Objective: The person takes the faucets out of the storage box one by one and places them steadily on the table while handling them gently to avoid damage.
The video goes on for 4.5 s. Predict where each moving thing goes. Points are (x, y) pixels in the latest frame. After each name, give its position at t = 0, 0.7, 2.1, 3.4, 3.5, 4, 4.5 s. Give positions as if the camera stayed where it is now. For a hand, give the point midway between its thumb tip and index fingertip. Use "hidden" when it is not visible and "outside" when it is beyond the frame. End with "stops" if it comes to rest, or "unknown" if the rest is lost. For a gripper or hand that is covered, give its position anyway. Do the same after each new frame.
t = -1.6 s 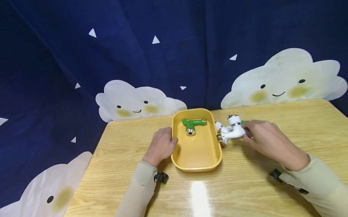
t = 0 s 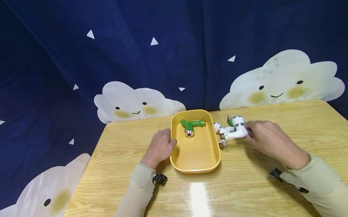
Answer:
white faucet: (240, 131) (242, 131) (245, 133) (249, 134) stops
right hand: (249, 135) (252, 135) (253, 136) (257, 138) stops

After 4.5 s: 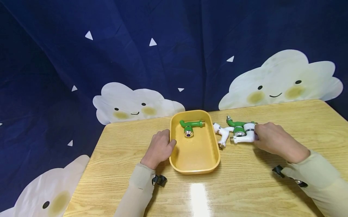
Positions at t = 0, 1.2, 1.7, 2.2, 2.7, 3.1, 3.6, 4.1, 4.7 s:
white faucet: (250, 136) (250, 138) (250, 138) (251, 138) (250, 138) (251, 138) (251, 140) (251, 140) (240, 142)

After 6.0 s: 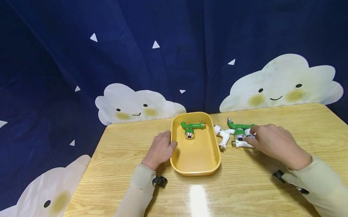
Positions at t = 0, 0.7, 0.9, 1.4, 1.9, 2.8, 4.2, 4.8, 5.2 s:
right hand: (249, 138) (243, 137) (242, 138) (239, 139) (238, 141) (227, 137) (203, 134) (197, 134) (196, 132)

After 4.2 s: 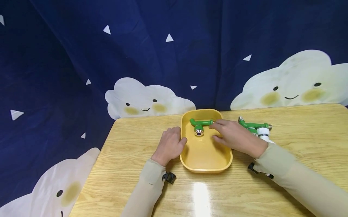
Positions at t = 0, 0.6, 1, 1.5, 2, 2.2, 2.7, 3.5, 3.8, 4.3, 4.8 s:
green faucet: (200, 125) (200, 125) (200, 125) (198, 126) (198, 126) (199, 126) (199, 126) (198, 134) (200, 139) (200, 144) (200, 144)
right hand: (213, 132) (207, 131) (206, 129) (205, 129) (206, 129) (207, 129) (207, 126) (207, 133) (207, 136) (207, 141) (207, 142)

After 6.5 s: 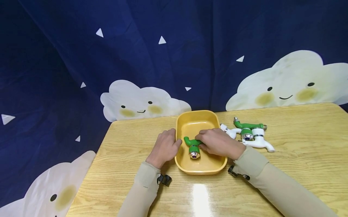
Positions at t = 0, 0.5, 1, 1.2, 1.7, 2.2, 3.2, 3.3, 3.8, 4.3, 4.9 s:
green faucet: (194, 145) (193, 143) (194, 139) (193, 137) (194, 138) (195, 137) (199, 135) (199, 134) (200, 132) (204, 129) (207, 126)
right hand: (200, 144) (199, 141) (200, 137) (200, 136) (201, 136) (202, 135) (206, 132) (206, 132) (208, 130) (211, 128) (214, 125)

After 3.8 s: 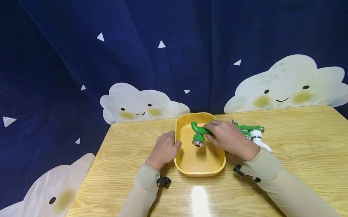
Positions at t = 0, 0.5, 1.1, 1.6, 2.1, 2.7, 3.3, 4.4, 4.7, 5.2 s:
green faucet: (199, 134) (203, 131) (206, 128) (211, 126) (215, 126) (217, 130) (221, 126) (228, 124) (229, 124) (231, 123)
right hand: (207, 131) (209, 129) (213, 127) (217, 125) (222, 126) (225, 128) (228, 127) (236, 126) (237, 125) (239, 125)

